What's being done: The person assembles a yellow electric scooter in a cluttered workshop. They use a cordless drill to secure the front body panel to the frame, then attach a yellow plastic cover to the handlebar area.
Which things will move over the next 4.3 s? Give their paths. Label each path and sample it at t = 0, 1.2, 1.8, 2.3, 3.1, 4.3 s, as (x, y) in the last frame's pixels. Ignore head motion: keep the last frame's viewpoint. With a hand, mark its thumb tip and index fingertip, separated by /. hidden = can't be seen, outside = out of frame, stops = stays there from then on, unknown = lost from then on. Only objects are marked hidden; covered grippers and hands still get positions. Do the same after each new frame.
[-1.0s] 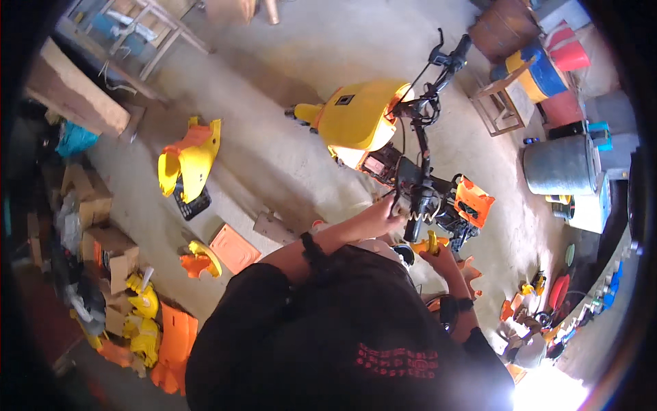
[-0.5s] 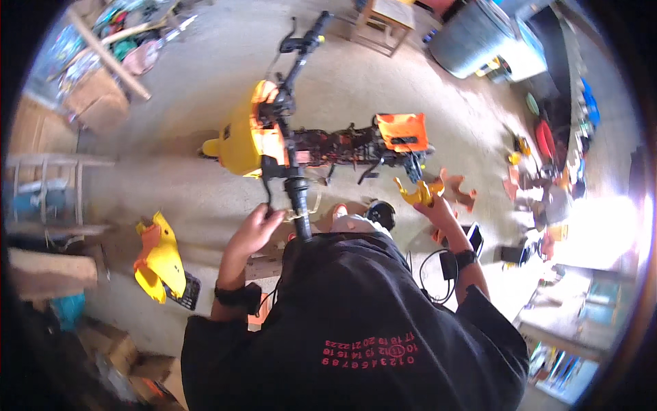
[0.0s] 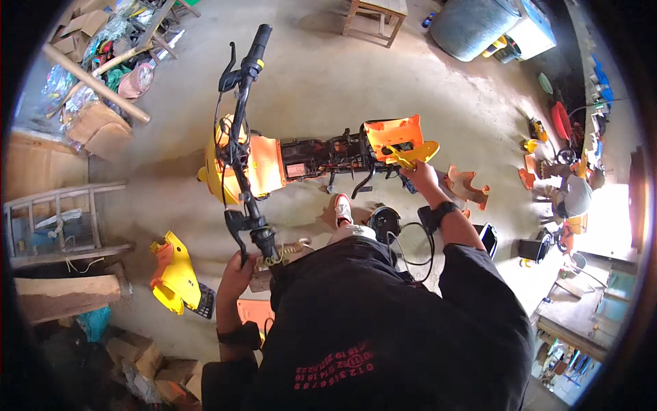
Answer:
small yellow plastic cover: (413, 155) (397, 141) stops
left hand: (254, 257)/(254, 262) (250, 269)/(250, 262) (253, 247)/(229, 237) (282, 234)/(239, 200) (264, 215)/(228, 199) (228, 206)/(208, 203)
right hand: (402, 170)/(411, 166) (392, 146)/(394, 150) (421, 177)/(423, 183) (426, 270)/(423, 272) (414, 320)/(411, 322) (381, 274)/(390, 272)

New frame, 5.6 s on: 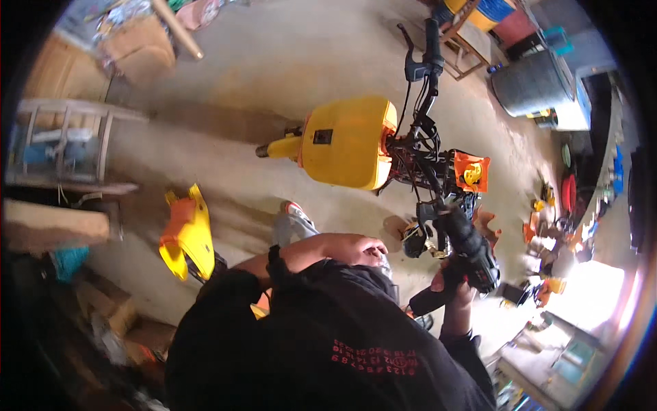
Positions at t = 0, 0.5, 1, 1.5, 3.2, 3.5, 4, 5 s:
black cordless drill: (467, 252) (452, 215) (507, 224) (444, 180) (423, 171) (424, 171) (421, 169) (422, 164)
left hand: (381, 265)/(387, 257) (334, 212)/(346, 211) (326, 186)/(328, 189) (360, 185)/(338, 148) (361, 172)/(347, 140) (361, 172)/(349, 141) (360, 173)/(345, 139) (358, 173)/(338, 140)
right hand: (463, 288)/(449, 259) (459, 242)/(440, 220) (516, 225)/(502, 213) (445, 200)/(440, 185) (415, 191)/(405, 190) (417, 191)/(406, 188) (415, 190)/(403, 185) (417, 183)/(407, 182)

